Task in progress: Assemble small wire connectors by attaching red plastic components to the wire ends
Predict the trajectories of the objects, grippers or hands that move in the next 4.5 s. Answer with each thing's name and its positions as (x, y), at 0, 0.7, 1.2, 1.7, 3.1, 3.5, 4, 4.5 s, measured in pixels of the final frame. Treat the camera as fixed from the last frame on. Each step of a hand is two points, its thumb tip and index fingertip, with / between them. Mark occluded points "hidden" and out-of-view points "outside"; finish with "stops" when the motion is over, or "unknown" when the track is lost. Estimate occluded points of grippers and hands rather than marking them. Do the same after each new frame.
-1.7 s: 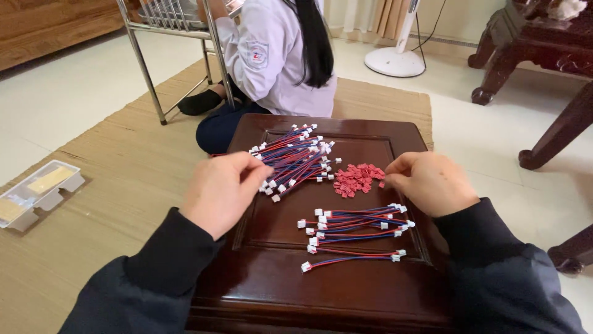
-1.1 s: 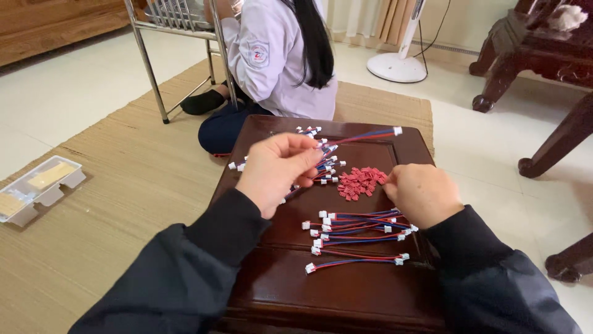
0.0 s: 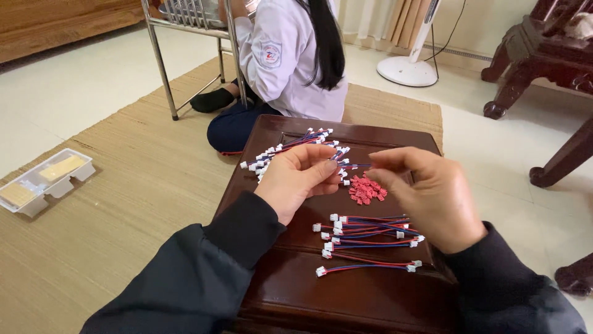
red and blue wire with white connectors: (359, 166) (360, 176) (362, 180) (366, 181) hidden hidden hidden hidden
red and blue wire with white connectors: hidden hidden hidden hidden hidden hidden (330, 143) (356, 166)
left hand: (329, 164)/(334, 155) (338, 173)/(343, 167) (337, 172)/(342, 177) (343, 185)/(343, 187) (297, 199)/(288, 192) (312, 186)/(304, 180) (303, 157)/(301, 158) (325, 166)/(330, 157)
right hand: (374, 177)/(373, 161) (353, 181)/(351, 175) (349, 186)/(347, 176) (356, 190)/(350, 185) (393, 185)/(390, 181) (379, 197)/(386, 200) (381, 185)/(386, 188) (371, 175)/(368, 158)

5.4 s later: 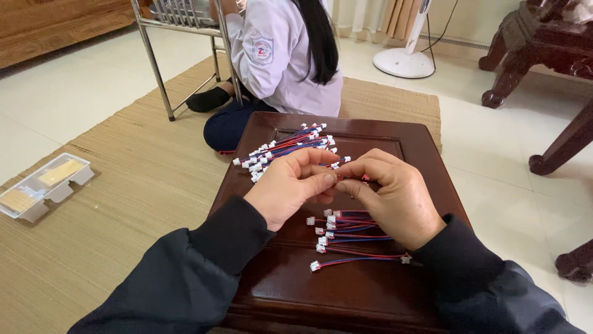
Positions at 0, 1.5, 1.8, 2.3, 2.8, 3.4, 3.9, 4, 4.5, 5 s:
red and blue wire with white connectors: (359, 180) (354, 201) hidden hidden hidden hidden hidden hidden hidden hidden
red and blue wire with white connectors: hidden hidden hidden (316, 168) (351, 115) (350, 123) (353, 141) (350, 143) (359, 160) (361, 167)
left hand: (332, 176)/(335, 156) (291, 179)/(293, 167) (292, 196)/(285, 190) (283, 174)/(277, 178) (320, 146)/(322, 144) (321, 155)/(319, 150) (322, 151)/(321, 153) (323, 152)/(322, 153) (325, 167)/(332, 160) (330, 166)/(336, 163)
right hand: (338, 185)/(338, 175) (344, 194)/(337, 191) (389, 168)/(386, 166) (399, 177)/(399, 176) (392, 184)/(389, 180) (401, 187)/(397, 185) (393, 193)/(398, 191) (393, 193)/(399, 192) (385, 170)/(377, 152) (355, 172)/(357, 161)

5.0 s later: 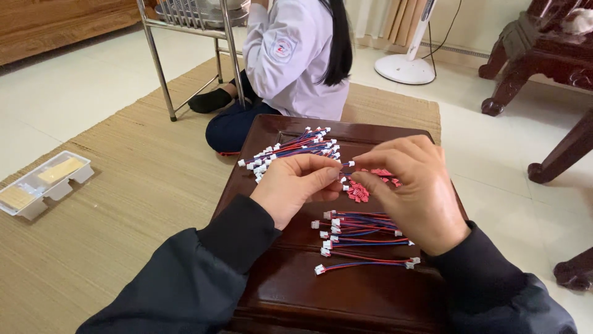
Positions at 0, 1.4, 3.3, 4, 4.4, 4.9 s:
red and blue wire with white connectors: hidden hidden hidden hidden (321, 170) (330, 137)
right hand: (358, 180)/(360, 168) (340, 190)/(337, 181) (389, 169)/(388, 177) (398, 189)/(402, 186) (403, 187)/(407, 188) (397, 171)/(400, 169)

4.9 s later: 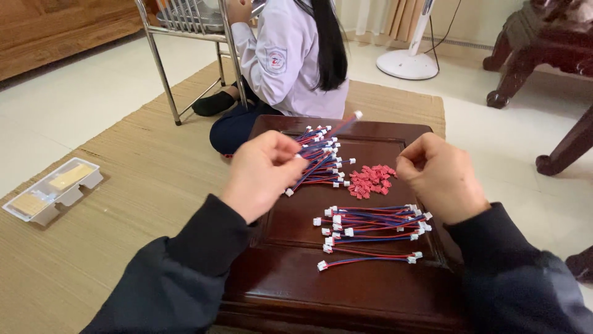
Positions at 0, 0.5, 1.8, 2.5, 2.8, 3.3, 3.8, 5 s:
red and blue wire with white connectors: (330, 135) (368, 173) (365, 177) (365, 181) (368, 185) (367, 186) hidden hidden
left hand: (300, 167)/(299, 157) (333, 170)/(337, 161) (337, 174)/(341, 161) (342, 176)/(343, 157) (344, 184)/(347, 161) (304, 164)/(315, 148) (288, 194)/(281, 185) (290, 159)/(290, 144)
right hand: (399, 167)/(402, 165) (363, 180)/(359, 170) (350, 186)/(348, 172) (347, 185)/(345, 175) (347, 192)/(352, 180) (357, 191)/(351, 185) (400, 160)/(396, 153) (387, 162)/(382, 152)

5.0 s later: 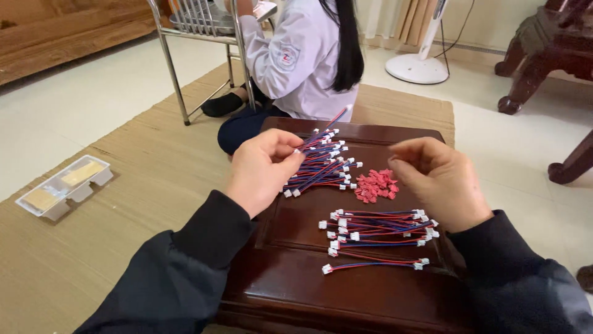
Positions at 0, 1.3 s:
red and blue wire with white connectors: (324, 129) (373, 167)
small red plastic clip: (390, 160) (377, 176)
left hand: (300, 161)/(300, 147) (344, 167)/(349, 157)
right hand: (396, 169)/(391, 159) (383, 179)/(378, 170)

